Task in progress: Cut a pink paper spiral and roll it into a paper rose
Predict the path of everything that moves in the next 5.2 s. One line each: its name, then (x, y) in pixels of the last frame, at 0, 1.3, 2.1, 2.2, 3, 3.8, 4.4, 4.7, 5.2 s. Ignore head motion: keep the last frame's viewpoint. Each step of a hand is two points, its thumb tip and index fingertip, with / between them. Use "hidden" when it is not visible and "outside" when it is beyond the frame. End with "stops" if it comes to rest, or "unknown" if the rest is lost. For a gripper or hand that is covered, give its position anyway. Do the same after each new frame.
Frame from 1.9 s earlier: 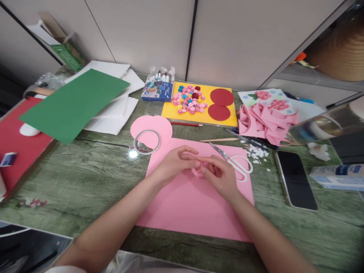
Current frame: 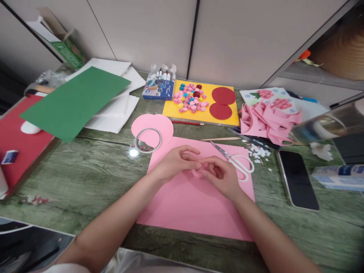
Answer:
pink paper spiral rose: (198, 170) (200, 164) (200, 165) (200, 165) (200, 164) (200, 164) (200, 163) stops
left hand: (202, 167)/(200, 155) (198, 159)/(195, 150) (200, 162)/(199, 154) (201, 164)/(199, 156) (202, 165)/(201, 157) (201, 163)/(200, 156) (201, 161)/(198, 154) (200, 159)/(197, 153) (200, 158)/(196, 152)
right hand: (201, 170)/(199, 165) (202, 168)/(202, 163) (206, 166)/(204, 166) (206, 165)/(203, 165) (203, 164)/(205, 160) stops

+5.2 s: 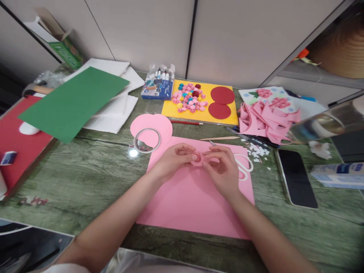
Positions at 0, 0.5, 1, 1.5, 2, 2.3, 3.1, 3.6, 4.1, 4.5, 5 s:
pink paper spiral rose: (198, 160) (198, 162) (197, 162) (197, 163) (197, 162) (197, 162) (200, 166) (197, 169) (199, 167) (196, 169) (200, 167)
left hand: (198, 157)/(195, 151) (199, 161)/(196, 152) (198, 158)/(194, 152) (198, 158)/(194, 152) (199, 160)/(196, 154) (198, 159)/(196, 152) (202, 164)/(200, 155) (199, 169)/(198, 157) (202, 167)/(200, 156) (197, 172)/(198, 160) (202, 165)/(200, 154)
right hand: (204, 162)/(206, 158) (206, 165)/(201, 160) (200, 164)/(201, 161) (205, 165)/(204, 164) (203, 164)/(202, 159) (201, 164)/(200, 159) (202, 164)/(199, 160) (195, 171)/(193, 164) (198, 166)/(200, 164) (197, 171)/(194, 166) (202, 165)/(201, 162)

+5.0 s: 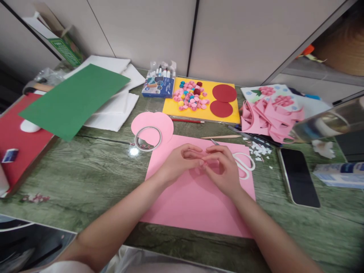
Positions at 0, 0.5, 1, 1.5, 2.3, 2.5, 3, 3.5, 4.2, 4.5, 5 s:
left hand: (204, 163)/(201, 152) (198, 173)/(201, 161) (204, 163)/(200, 152) (201, 168)/(200, 157) (199, 166)/(199, 153) (199, 168)/(200, 154) (201, 163)/(198, 150) (201, 163)/(202, 148) (194, 161)/(203, 146) stops
right hand: (204, 164)/(203, 161) (198, 172)/(195, 167) (201, 165)/(202, 161) (200, 168)/(196, 165) (200, 169)/(196, 161) (200, 169)/(196, 164) (204, 162)/(204, 160) (201, 164)/(200, 161) (205, 162)/(202, 160) (205, 162)/(203, 162) (205, 161)/(205, 163)

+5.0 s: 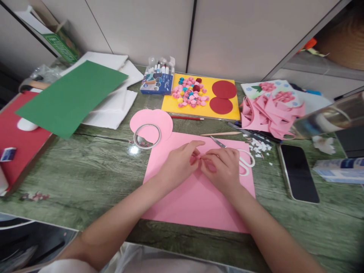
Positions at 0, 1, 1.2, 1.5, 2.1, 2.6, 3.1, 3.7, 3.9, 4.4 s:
pink paper spiral rose: (200, 159) (198, 160) (199, 161) (199, 161) (197, 167) (200, 164) (199, 163) (198, 165) (200, 161) (202, 155)
left hand: (195, 159)/(203, 145) (200, 161)/(199, 146) (199, 160)/(199, 146) (200, 161)/(198, 146) (199, 171)/(201, 144) (202, 163)/(200, 145) (202, 164)/(199, 145) (201, 166)/(199, 144) (202, 162)/(198, 144) (201, 155)/(204, 137)
right hand: (204, 158)/(204, 160) (202, 161)/(200, 157) (201, 161)/(200, 158) (202, 162)/(201, 158) (199, 169)/(197, 166) (201, 163)/(202, 161) (201, 164)/(201, 161) (200, 166)/(198, 164) (201, 164)/(201, 161) (207, 159)/(206, 154)

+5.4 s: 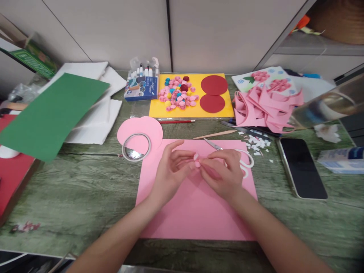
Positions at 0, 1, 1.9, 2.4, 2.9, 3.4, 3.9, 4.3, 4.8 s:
left hand: (198, 165)/(185, 144) (198, 167)/(190, 151) (199, 167)/(192, 154) (197, 166)/(188, 151) (198, 167)/(190, 149) (199, 172)/(194, 157) stops

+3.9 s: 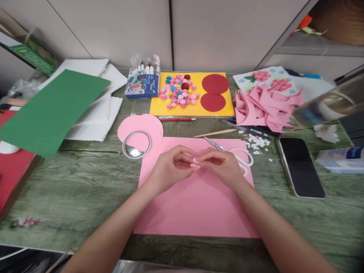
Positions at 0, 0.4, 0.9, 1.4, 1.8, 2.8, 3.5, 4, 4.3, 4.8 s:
pink paper spiral rose: (195, 164) (194, 163) (194, 164) (194, 164) (192, 161) (192, 164) (194, 162) (198, 167) (201, 172) (203, 175)
left hand: (199, 169)/(194, 156) (198, 168)/(193, 155) (198, 169)/(195, 156) (195, 170)/(196, 158) (193, 167)/(192, 153) (192, 169)/(194, 156) (195, 170)/(194, 153) (202, 173)/(197, 154) (204, 174)/(199, 155) (205, 178)/(201, 157)
right hand: (198, 163)/(198, 161) (198, 163)/(196, 160) (198, 160)/(196, 161) (199, 159)/(199, 165) (200, 159)/(196, 160) (197, 162)/(195, 162) (260, 139)/(257, 139) (239, 160)/(240, 162) (209, 176)/(214, 189) (212, 177)/(215, 192)

